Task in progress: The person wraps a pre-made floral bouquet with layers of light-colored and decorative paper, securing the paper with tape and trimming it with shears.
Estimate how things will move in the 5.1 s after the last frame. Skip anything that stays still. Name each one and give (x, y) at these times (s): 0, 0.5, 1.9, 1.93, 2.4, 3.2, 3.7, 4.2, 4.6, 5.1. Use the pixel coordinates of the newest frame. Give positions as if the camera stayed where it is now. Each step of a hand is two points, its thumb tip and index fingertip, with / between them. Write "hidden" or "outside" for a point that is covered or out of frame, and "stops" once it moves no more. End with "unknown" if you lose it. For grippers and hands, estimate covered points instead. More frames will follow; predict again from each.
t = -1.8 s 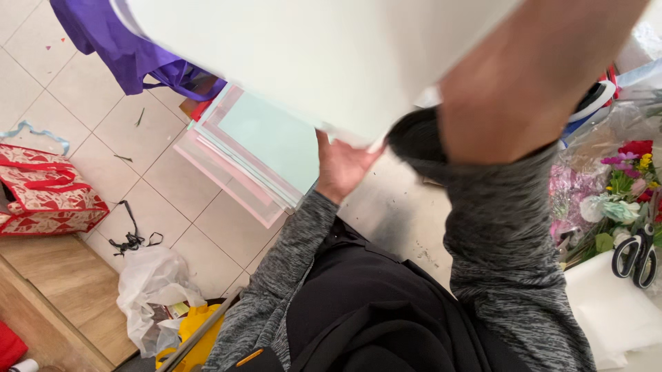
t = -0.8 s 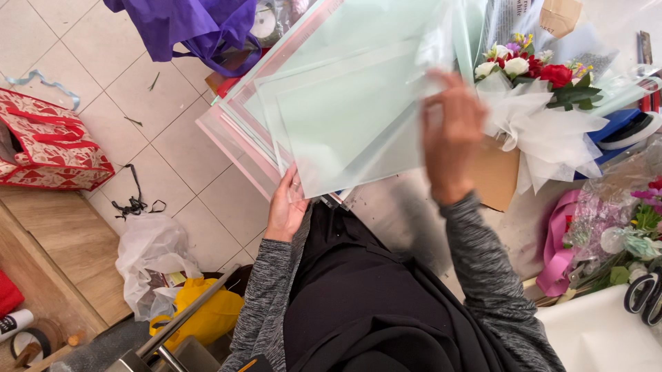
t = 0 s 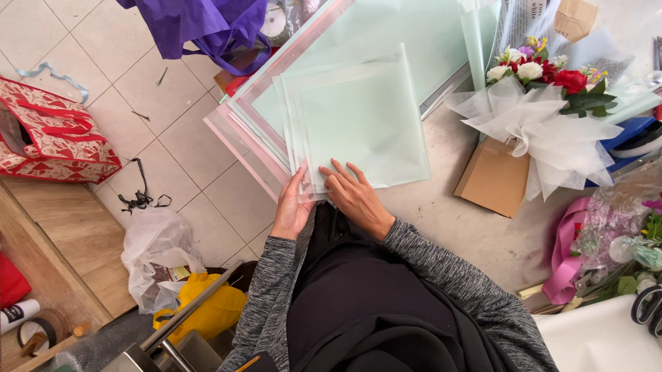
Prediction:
mint green wrapping paper sheet: (354, 124) (353, 123) (393, 107) (393, 108) (389, 96) (362, 90) (365, 91) (364, 93) (360, 96) (360, 99)
black and white scissors: (650, 306) (650, 306) (650, 306) (650, 306) outside (430, 210) (430, 189) (423, 192) (420, 188) (420, 186)
left hand: (301, 174)/(310, 172) (302, 176)/(309, 169) (388, 152)/(397, 145) (388, 151)/(397, 144) (382, 144)/(392, 138) (368, 136)/(387, 135) (379, 138)/(395, 139) (379, 142)/(393, 143) (377, 146)/(390, 148) (377, 149)/(389, 153)
right hand: (328, 195)/(329, 192) (319, 203)/(326, 184) (614, 283)/(611, 284) (637, 297)/(637, 299) (654, 320)/outside (471, 237)/(415, 228) (467, 215)/(411, 202) (450, 216)/(408, 209) (446, 213)/(406, 210) (446, 209)/(406, 207)

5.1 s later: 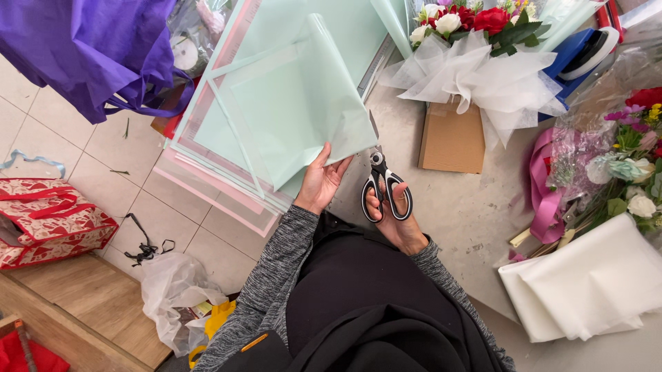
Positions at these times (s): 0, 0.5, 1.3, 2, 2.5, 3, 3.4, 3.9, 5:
mint green wrapping paper sheet: (295, 103) (291, 109) (282, 126) (297, 141) (315, 113) (313, 114) (309, 116) (326, 114) (303, 121)
black and white scissors: (381, 169) (377, 167) (363, 154) (471, 112) (496, 206) stops
left hand: (328, 147)/(342, 146) (328, 152)/(341, 149) (320, 164)/(332, 159) (319, 190)/(330, 185) (337, 158)/(348, 153) (335, 157)/(351, 155) (330, 159)/(346, 155) (289, 182)/(294, 180) (293, 185)/(299, 179)
right hand: (407, 187)/(371, 195) (406, 181)/(368, 190) (386, 160)/(352, 173) (454, 134)/(460, 134) (485, 231)/(511, 230) (414, 190)/(429, 167) (374, 155)/(381, 154) (391, 147)/(405, 144) (334, 171)/(335, 173)

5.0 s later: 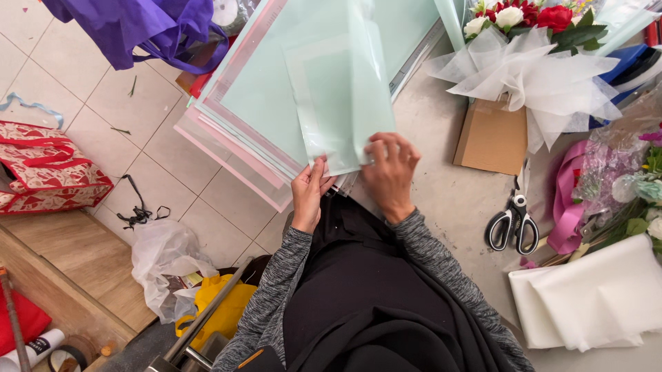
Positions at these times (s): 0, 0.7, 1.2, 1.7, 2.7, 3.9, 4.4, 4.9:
mint green wrapping paper sheet: (341, 98) (334, 99) (336, 97) (335, 99) (338, 107) (368, 132) (371, 82) (371, 89)
left hand: (321, 164)/(325, 159) (326, 164)/(327, 158) (325, 165)/(327, 158) (321, 166)/(323, 160) (342, 173)/(328, 162) (338, 134)/(341, 140) (336, 157)/(348, 134) (362, 141)/(372, 136)
right hand: (365, 155)/(368, 156) (344, 166)/(349, 166) (343, 164)/(347, 165) (341, 168)/(344, 167) (365, 150)/(374, 139) (378, 180)/(383, 165) (377, 134)/(385, 122) (371, 138)/(383, 127)

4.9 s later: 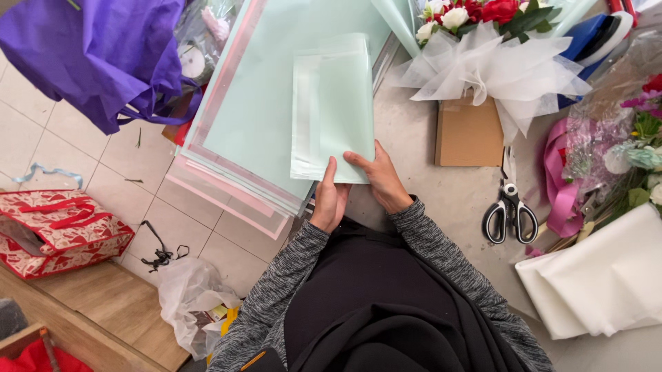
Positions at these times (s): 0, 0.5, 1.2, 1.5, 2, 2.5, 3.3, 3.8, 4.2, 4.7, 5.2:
mint green wrapping paper sheet: (333, 111) (343, 100) (322, 70) (327, 68) (317, 70) (301, 76) (299, 86) (300, 87) (304, 87) (313, 95) (318, 93)
black and white scissors: (509, 198) (509, 198) (509, 200) (508, 202) (454, 200) (380, 177) (368, 161) (368, 158) (366, 162) (372, 162) (372, 167)
left hand: (333, 160)/(346, 153) (335, 148)/(348, 140) (314, 114)/(329, 109) (317, 108)/(331, 103) (312, 109)/(325, 103) (306, 117)/(319, 110) (304, 127)/(318, 122) (310, 129)/(323, 125) (311, 131)/(324, 129) (324, 134)/(335, 133) (328, 137)/(338, 135)
right hand: (339, 157)/(352, 144) (345, 149)/(359, 137) (500, 229)/(525, 221) (499, 224)/(517, 226) (456, 219)/(439, 212) (401, 187)/(375, 203) (396, 163)/(353, 183) (399, 160)/(353, 183) (392, 168)/(358, 188) (397, 168)/(364, 187) (393, 174)/(363, 191)

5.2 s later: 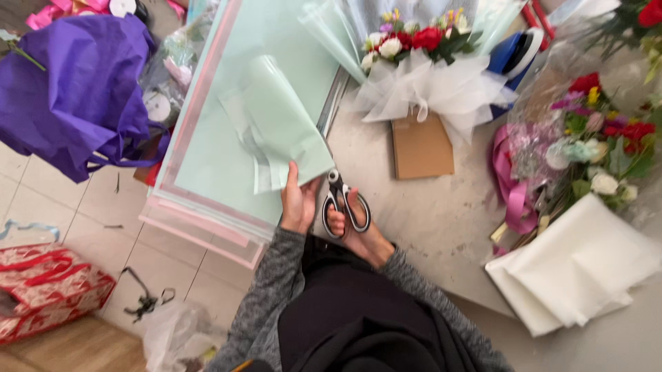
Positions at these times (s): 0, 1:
mint green wrapping paper sheet: (279, 126) (287, 142)
left hand: (292, 165)/(303, 162) (300, 178)/(315, 180)
right hand: (355, 193)/(331, 212) (356, 179)/(329, 201)

